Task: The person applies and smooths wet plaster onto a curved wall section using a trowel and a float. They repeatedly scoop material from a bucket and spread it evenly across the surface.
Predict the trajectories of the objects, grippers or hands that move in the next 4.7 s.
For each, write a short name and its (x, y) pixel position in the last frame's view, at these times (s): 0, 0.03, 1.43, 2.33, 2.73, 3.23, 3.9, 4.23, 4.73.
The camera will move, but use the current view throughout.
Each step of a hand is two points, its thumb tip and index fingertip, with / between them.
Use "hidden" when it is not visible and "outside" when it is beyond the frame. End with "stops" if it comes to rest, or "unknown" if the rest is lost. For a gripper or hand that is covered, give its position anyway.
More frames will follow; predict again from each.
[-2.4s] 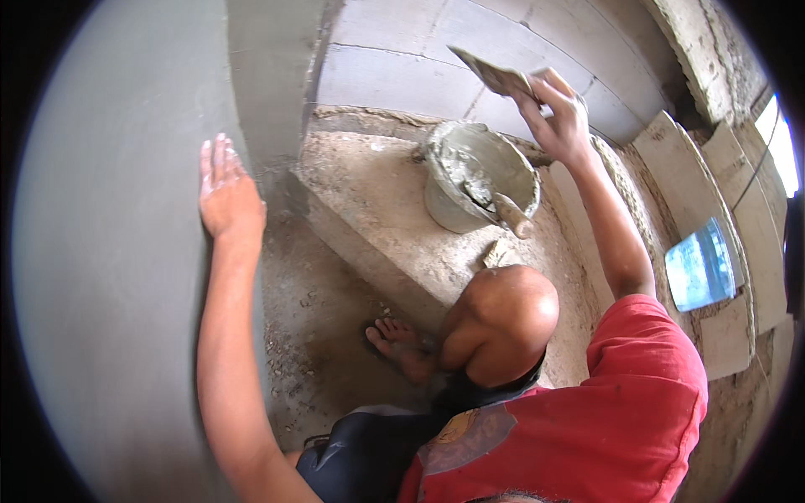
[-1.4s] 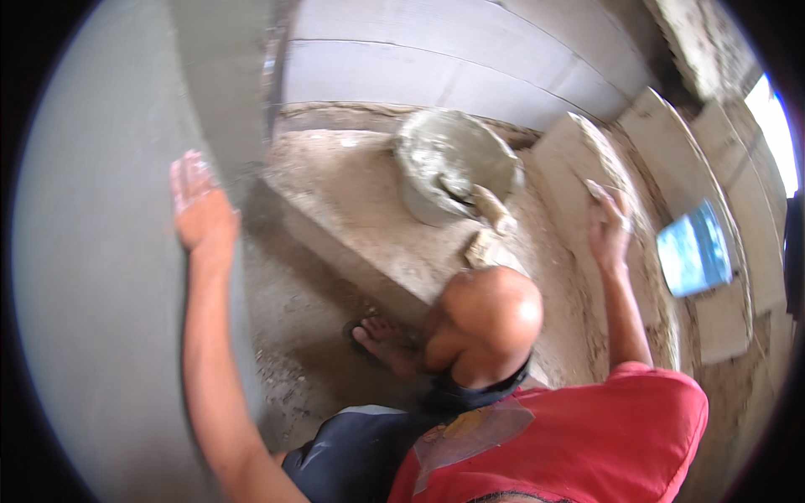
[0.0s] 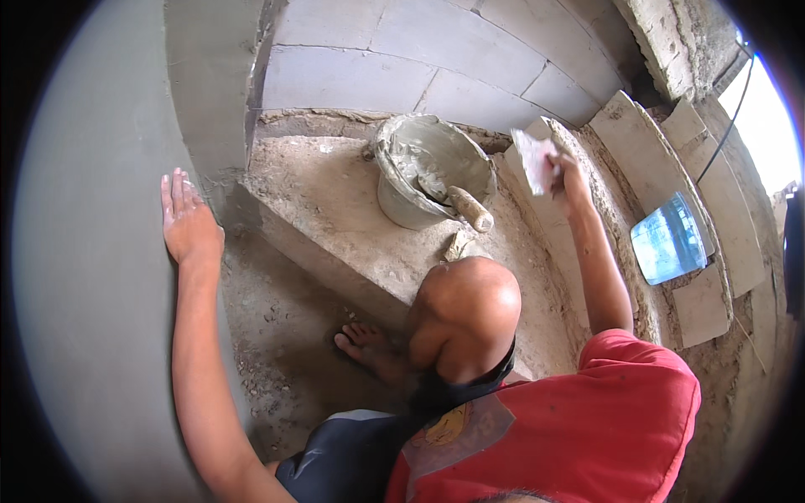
flat plastic plaster scraper with red marks: (533, 161) (535, 170) (506, 224) (502, 211) (496, 252) (502, 246) (249, 177) (228, 173) (217, 143)
left hand: (212, 222)/(186, 186) (211, 222)/(186, 186) (216, 228)/(191, 191) (208, 229)/(189, 195) (207, 231)/(189, 196) (212, 224)/(194, 196) (217, 272)/(208, 235) (215, 254)/(204, 217) (214, 249)/(204, 212)
right hand: (549, 154)/(547, 138) (550, 166)/(548, 153) (516, 247)/(509, 228) (512, 195)/(505, 193) (505, 233)/(503, 233) (506, 229)/(503, 228) (266, 173)/(266, 160) (240, 175)/(237, 163) (226, 149)/(231, 138)

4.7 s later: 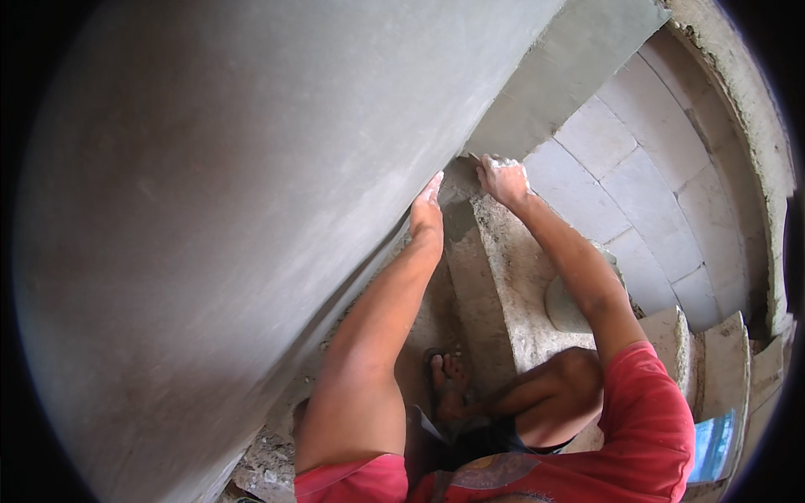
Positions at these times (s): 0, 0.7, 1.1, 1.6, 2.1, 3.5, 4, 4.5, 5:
flat plastic plaster scraper with red marks: (477, 160) (517, 114) (538, 83) (612, 6) (491, 154) (580, 26) outside outside (529, 137)
left hand: (420, 220)/(432, 192) (412, 225)/(430, 195) (415, 225)/(429, 197) (422, 211)/(438, 180) (434, 199)/(445, 171) (438, 191)/(449, 164) stops
right hand: (479, 169)/(487, 165) (523, 114)/(534, 110) (548, 84)/(556, 78) (615, 8)/(625, 7) (505, 163)/(509, 164) (590, 23)/(599, 22) outside outside (546, 149)/(550, 147)

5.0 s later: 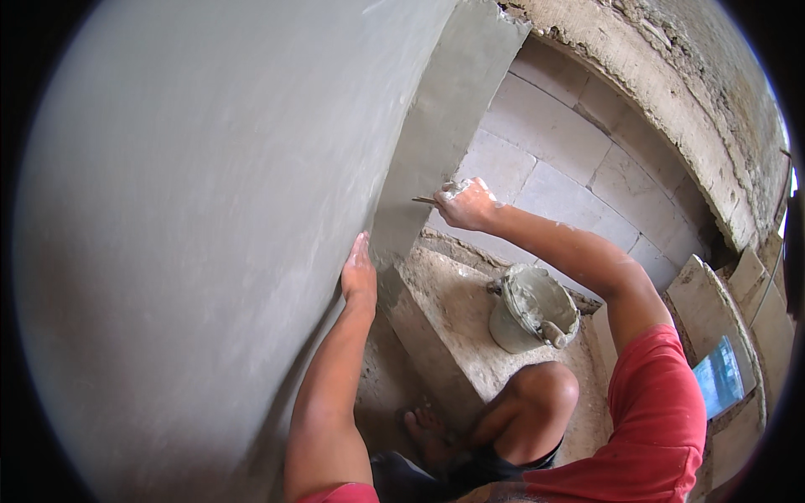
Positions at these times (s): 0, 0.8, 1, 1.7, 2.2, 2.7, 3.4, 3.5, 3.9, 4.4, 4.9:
flat plastic plaster scraper with red marks: (426, 200) (511, 21) (471, 66) (499, 3) (452, 92) (486, 28) (463, 62) (481, 36) (494, 27) (495, 51) (542, 27)
right hand: (444, 206)/(448, 202) (516, 27)/(526, 22) (476, 65)/(485, 56) (498, 4)/(509, 1) (458, 93)/(464, 86) (493, 20)/(503, 16) (468, 56)/(473, 49) (487, 31)/(495, 25) (503, 24)/(515, 20) (502, 47)/(513, 47) (548, 27)/(554, 32)

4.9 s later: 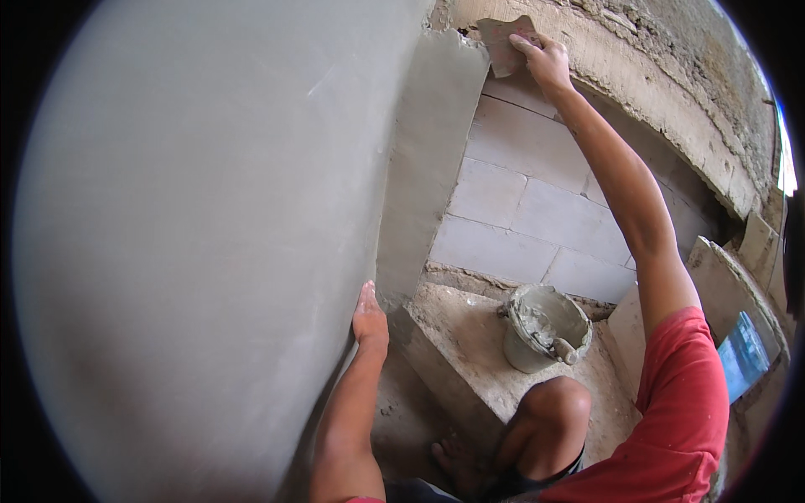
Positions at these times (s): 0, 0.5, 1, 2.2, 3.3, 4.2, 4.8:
flat plastic plaster scraper with red marks: (506, 43) (554, 155) (586, 314) (461, 334) (367, 342) (362, 332) (355, 333)
left hand: (375, 314)/(370, 293) (373, 320)/(370, 298) (362, 352)/(356, 332) (360, 376)/(355, 358) (373, 354)/(358, 353) (362, 344)/(356, 340) (368, 345)/(357, 344)
right hand: (511, 41)/(518, 44) (563, 150)/(565, 156) (600, 319)/(601, 311) (473, 346)/(474, 338) (356, 364)/(371, 345) (366, 339)/(356, 342) (357, 342)/(351, 348)

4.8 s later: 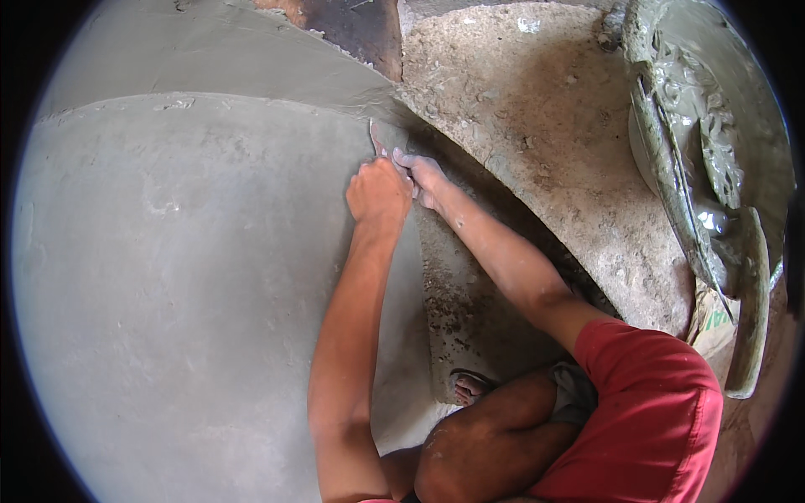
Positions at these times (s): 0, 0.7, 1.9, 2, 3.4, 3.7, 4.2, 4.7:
left hand: (396, 173)/(384, 178) (372, 190)/(358, 160) stops
right hand: (394, 150)/(392, 165) (398, 151)/(397, 164) (400, 144)/(394, 155) (397, 147)/(393, 159) (406, 142)/(401, 154) (412, 150)/(400, 161) (403, 145)/(395, 160) (403, 146)/(392, 159)

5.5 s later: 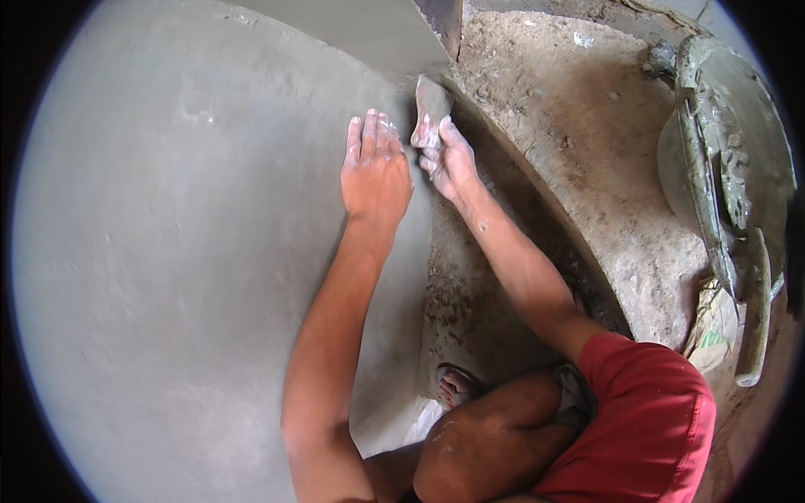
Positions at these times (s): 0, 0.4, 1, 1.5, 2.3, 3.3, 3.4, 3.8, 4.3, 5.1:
flat plastic plaster scraper with red marks: (429, 112) (399, 122) (416, 132) (454, 178) (468, 165) (448, 103) (450, 102) (473, 100) (457, 97) (471, 101)
left hand: (397, 160)/(387, 129) (395, 152)/(381, 123) (399, 151)/(389, 120) (433, 213)/(418, 191) (478, 162)/(475, 159) (461, 100)/(441, 110) (463, 100)/(446, 107) (480, 107)/(463, 109) (468, 101)/(452, 103) (475, 110)/(463, 110)
right hand: (443, 117)/(427, 126) (421, 122)/(412, 137) (434, 134)/(427, 145) (484, 193)/(478, 183) (502, 204)/(494, 181) (482, 115)/(458, 98) stops

